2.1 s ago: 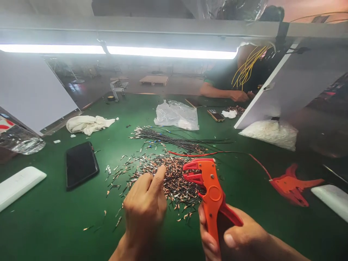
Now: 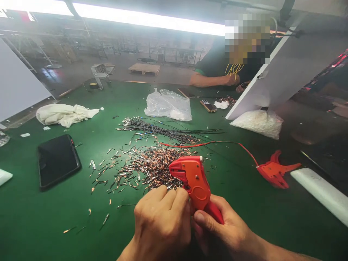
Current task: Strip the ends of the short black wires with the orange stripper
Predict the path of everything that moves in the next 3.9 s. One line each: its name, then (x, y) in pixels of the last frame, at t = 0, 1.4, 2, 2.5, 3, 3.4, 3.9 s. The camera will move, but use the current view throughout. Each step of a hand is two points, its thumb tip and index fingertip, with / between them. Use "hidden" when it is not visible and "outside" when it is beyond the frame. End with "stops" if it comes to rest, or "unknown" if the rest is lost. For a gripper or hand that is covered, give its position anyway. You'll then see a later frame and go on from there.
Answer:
orange wire stripper: (198, 187) (214, 172) (223, 174) (224, 172) (226, 167) (217, 162) (216, 176)
short black wire: (129, 205) (199, 201) (200, 201) (200, 198) (200, 198) hidden hidden
left hand: (180, 195)/(183, 215) (190, 200)/(195, 203) (190, 202)/(195, 208) (186, 203)/(191, 211) (185, 204)/(191, 209) (194, 209)/(195, 220) (199, 212)/(198, 226)
right hand: (195, 211)/(191, 216) (202, 196)/(198, 194) (206, 195)/(200, 193) (205, 192)/(201, 191) (210, 183)/(205, 181) (218, 170)/(224, 166) (219, 184)/(224, 179)

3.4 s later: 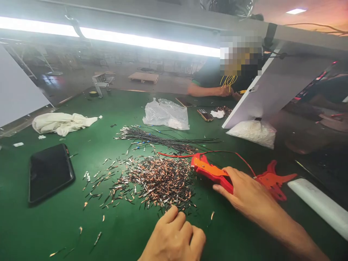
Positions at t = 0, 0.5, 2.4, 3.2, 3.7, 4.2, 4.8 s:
orange wire stripper: (215, 173) (214, 188) (213, 189) (214, 189) (212, 173) (204, 174) (216, 189)
left hand: (193, 227)/(193, 239) (198, 230)/(197, 245) (196, 230)/(202, 249) (166, 191)/(170, 201) (161, 188)/(167, 190) (201, 213)/(191, 199) (197, 233)/(203, 221)
right hand: (217, 182)/(222, 177) (218, 197)/(223, 191) (169, 140)/(168, 134) (212, 204)/(213, 179) (212, 179)/(208, 177) (215, 172)/(196, 177) (212, 220)/(197, 195)

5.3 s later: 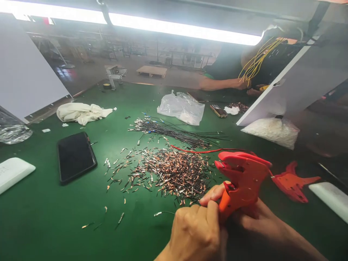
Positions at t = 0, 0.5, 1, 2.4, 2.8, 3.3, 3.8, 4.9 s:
orange wire stripper: (243, 187) (249, 192) (254, 182) (295, 211) (259, 181) (249, 183) (230, 180) (228, 177)
left hand: (208, 219)/(214, 214) (206, 212)/(214, 214) (228, 224)/(218, 219) (227, 239)/(222, 233) (224, 215)/(213, 216) (221, 226)/(220, 225) (224, 223)/(220, 212) (201, 199)/(211, 196)
right hand: (230, 214)/(212, 196) (232, 214)/(214, 203) (244, 200)/(226, 186) (278, 250)/(235, 216) (237, 196)/(227, 189) (219, 220)/(221, 180) (233, 213)/(212, 185) (243, 223)/(219, 179)

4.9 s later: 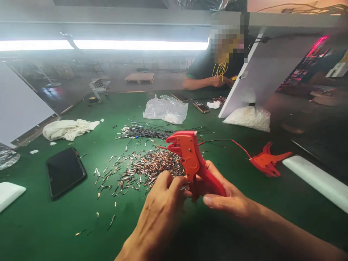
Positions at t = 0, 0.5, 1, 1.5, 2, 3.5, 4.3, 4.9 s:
orange wire stripper: (192, 164) (199, 180) (200, 185) (199, 187) (199, 187) (196, 184) (197, 186) (198, 187)
short black wire: hidden (160, 166) (160, 171) (160, 171) (161, 173) (160, 170) (162, 171) (164, 174)
left hand: (180, 188)/(188, 184) (145, 174)/(155, 171) (147, 173)/(156, 175) (148, 174)/(158, 176) (148, 174)/(159, 178) (153, 171)/(158, 173) (153, 172)/(160, 174) (150, 175)/(162, 178)
right hand: (206, 199)/(192, 168) (220, 224)/(187, 197) (214, 224)/(186, 203) (215, 232)/(183, 214) (212, 224)/(199, 221) (216, 222)/(195, 220) (218, 230)/(207, 233) (215, 225)/(201, 227)

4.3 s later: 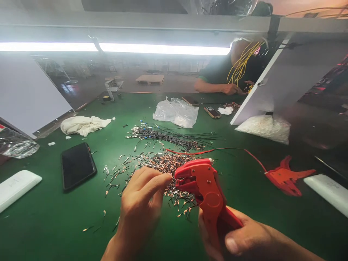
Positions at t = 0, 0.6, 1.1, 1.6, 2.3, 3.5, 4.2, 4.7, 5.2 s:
short black wire: (174, 178) (175, 181) (175, 182) (176, 184) (176, 186) (176, 186) (174, 186) (171, 183) (174, 181)
left hand: (164, 178)/(172, 181) (161, 179)/(173, 184) (164, 183)/(176, 186) (163, 184)/(176, 189) (170, 184)/(175, 188) (168, 188)/(177, 192) (168, 185)/(174, 190) (162, 179)/(167, 183) (164, 182)/(172, 184)
right hand: (235, 252)/(222, 252) (231, 246)/(214, 244) (233, 252)/(221, 259) (235, 244)/(217, 240) (227, 236)/(212, 236) (227, 233)/(213, 236) (216, 229)/(218, 233) (224, 235)/(212, 241) (214, 228)/(192, 220)

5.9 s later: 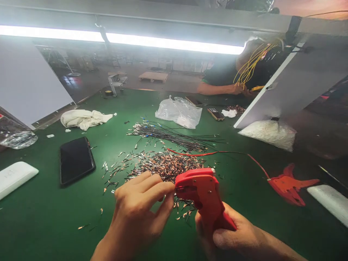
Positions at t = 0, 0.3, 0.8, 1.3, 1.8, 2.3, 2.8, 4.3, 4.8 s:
right hand: (217, 246)/(207, 239) (211, 239)/(211, 240) (215, 239)/(218, 244) (217, 230)/(218, 237) (219, 232)/(221, 243) (219, 233)/(218, 238) (218, 232)/(214, 237) (214, 226)/(216, 242) (210, 226)/(210, 240)

